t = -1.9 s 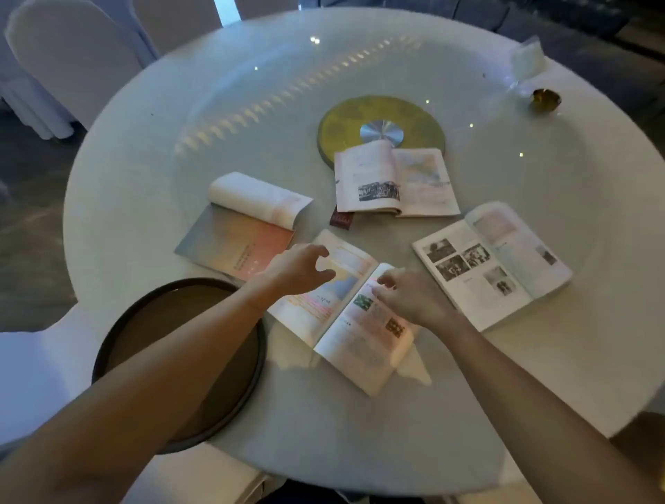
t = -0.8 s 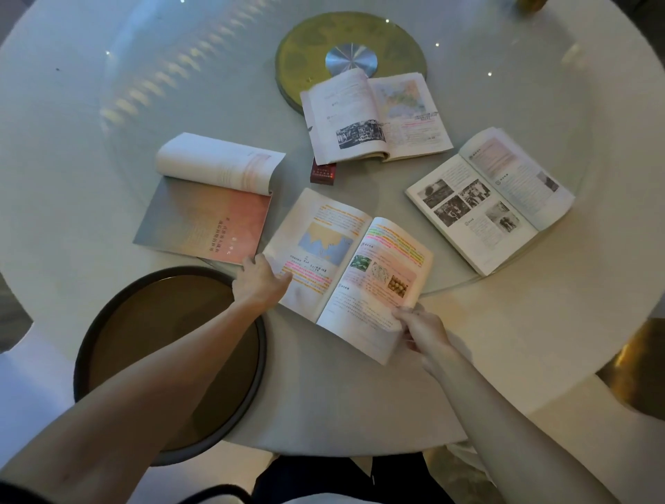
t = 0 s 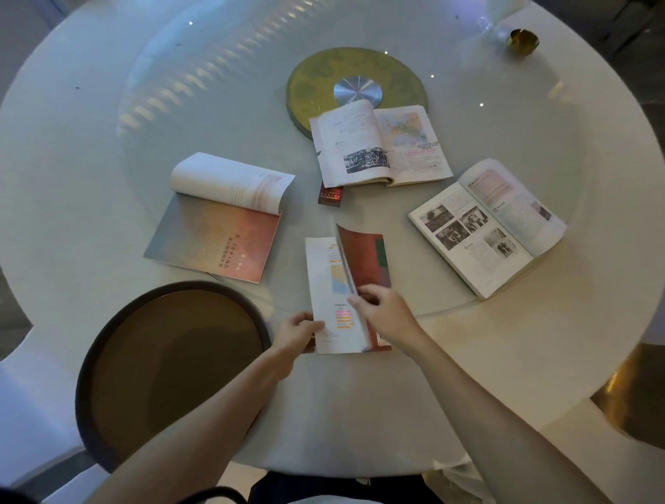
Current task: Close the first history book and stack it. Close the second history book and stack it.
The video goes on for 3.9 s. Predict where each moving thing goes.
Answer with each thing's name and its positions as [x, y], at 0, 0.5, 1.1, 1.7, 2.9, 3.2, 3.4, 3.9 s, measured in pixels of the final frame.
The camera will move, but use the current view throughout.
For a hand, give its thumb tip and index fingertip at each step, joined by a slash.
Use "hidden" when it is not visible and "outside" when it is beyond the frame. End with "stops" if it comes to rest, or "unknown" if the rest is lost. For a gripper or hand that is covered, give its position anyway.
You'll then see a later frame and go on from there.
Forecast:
history textbook with horse chariot cover: [349, 293] [366, 275] [368, 301] [374, 288] [386, 272] stops
history textbook with golden relief cover: [488, 227] [488, 227] [488, 227] [488, 227] [488, 227] [488, 224] [498, 218] [527, 217]
left hand: [321, 324]/[322, 324] [356, 312]/[364, 304] [334, 316]/[323, 315] [335, 317]/[337, 318] [461, 246]/[447, 256] [461, 250]/[457, 248] [470, 223]/[468, 221] [548, 195]/[533, 200]
right hand: [349, 297]/[347, 299] [363, 281]/[358, 277] [405, 317]/[398, 318] [401, 297]/[395, 297] [537, 207]/[552, 216] [539, 211]/[541, 226] [541, 215]/[533, 224] [554, 230]/[544, 219]

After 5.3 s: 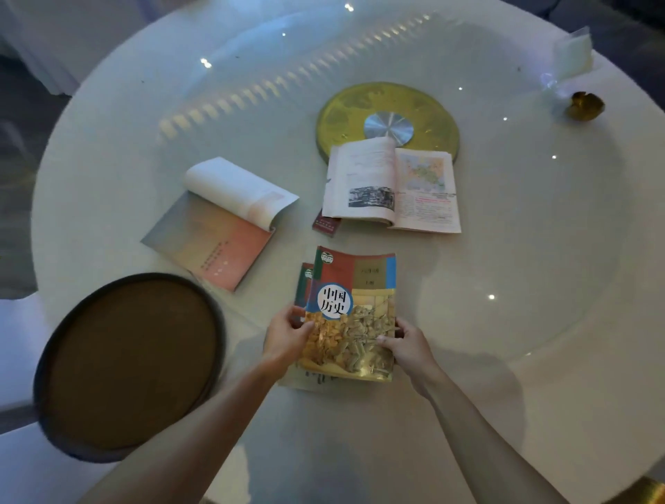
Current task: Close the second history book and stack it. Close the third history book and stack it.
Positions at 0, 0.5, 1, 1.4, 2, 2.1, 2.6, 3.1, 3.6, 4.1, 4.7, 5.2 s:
history textbook with golden relief cover: [349, 315] [334, 325] [330, 324] [330, 324] [330, 324] [330, 324] [330, 324] [330, 324] [330, 324] [330, 324] hidden hidden
history textbook with warship cover: [393, 187] [393, 187] [393, 187] [394, 185] [405, 191] [410, 192] [448, 258] [453, 310] [457, 315] [411, 297] [339, 321] [335, 322]
left hand: [310, 322]/[306, 317] [292, 335]/[291, 335] [333, 242]/[323, 236] [351, 190]/[330, 187] [367, 180]/[364, 179] [379, 182]/[378, 179] [442, 248]/[441, 245] [429, 309]/[415, 290] [425, 309]/[421, 304] [366, 286]/[366, 283] [297, 325]/[297, 320] [296, 326]/[296, 314]
right hand: [382, 340]/[378, 325] [372, 347]/[370, 343] [400, 275]/[407, 275] [437, 214]/[454, 213] [431, 234]/[438, 231] [434, 238]/[440, 232] [478, 298]/[467, 281] [492, 362]/[480, 350] [485, 353]/[479, 339] [441, 316]/[434, 313] [377, 330]/[374, 326] [372, 338]/[370, 338]

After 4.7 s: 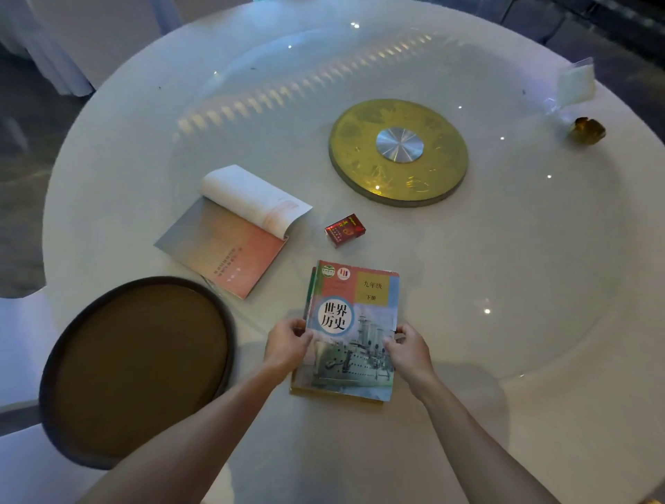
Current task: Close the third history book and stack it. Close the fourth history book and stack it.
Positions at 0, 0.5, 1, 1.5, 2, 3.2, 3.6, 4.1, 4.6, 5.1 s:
history book with beige, pink and blue cover: [235, 228] [235, 228] [235, 228] [237, 233] [234, 235] [268, 246] [321, 272] [349, 318] [348, 332] [347, 332]
left hand: [310, 333]/[309, 328] [309, 334]/[308, 323] [244, 271]/[233, 268] [192, 251]/[187, 254] [183, 244]/[187, 250] [189, 244]/[227, 260] [282, 282]/[288, 277] [303, 325]/[306, 323] [300, 348]/[299, 345] [305, 337]/[307, 341]
right hand: [389, 340]/[386, 337] [383, 349]/[382, 348] [333, 259]/[344, 248] [274, 205]/[288, 194] [265, 201]/[287, 203] [323, 249]/[306, 241] [381, 262]/[383, 245] [387, 331]/[390, 314] [385, 342]/[377, 330] [384, 343]/[384, 355]

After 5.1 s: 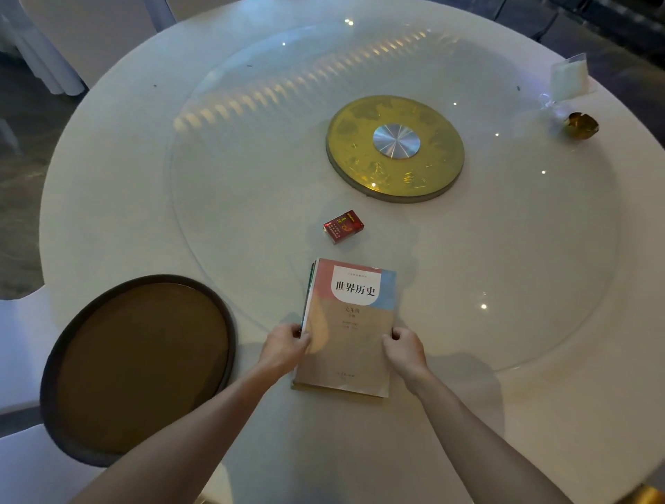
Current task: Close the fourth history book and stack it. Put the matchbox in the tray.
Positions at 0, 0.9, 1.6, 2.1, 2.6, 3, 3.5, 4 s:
history book with beige, pink and blue cover: [347, 327] [352, 317] [363, 294] [358, 291] stops
small red matchbox: [344, 225] [344, 225] [344, 225] [345, 220] [329, 208] [242, 253] [175, 329] [179, 330]
left hand: [306, 333]/[307, 337] [318, 321]/[326, 314] [328, 303]/[329, 295] [330, 226]/[324, 228] [318, 210]/[311, 213] [228, 257]/[221, 262] [160, 342]/[154, 343] [161, 329]/[144, 325]
right hand: [385, 338]/[384, 350] [385, 327]/[377, 327] [393, 297]/[397, 299] [367, 221]/[370, 217] [342, 204]/[345, 203] [253, 246]/[256, 238] [179, 318]/[187, 305] [190, 310]/[201, 297]

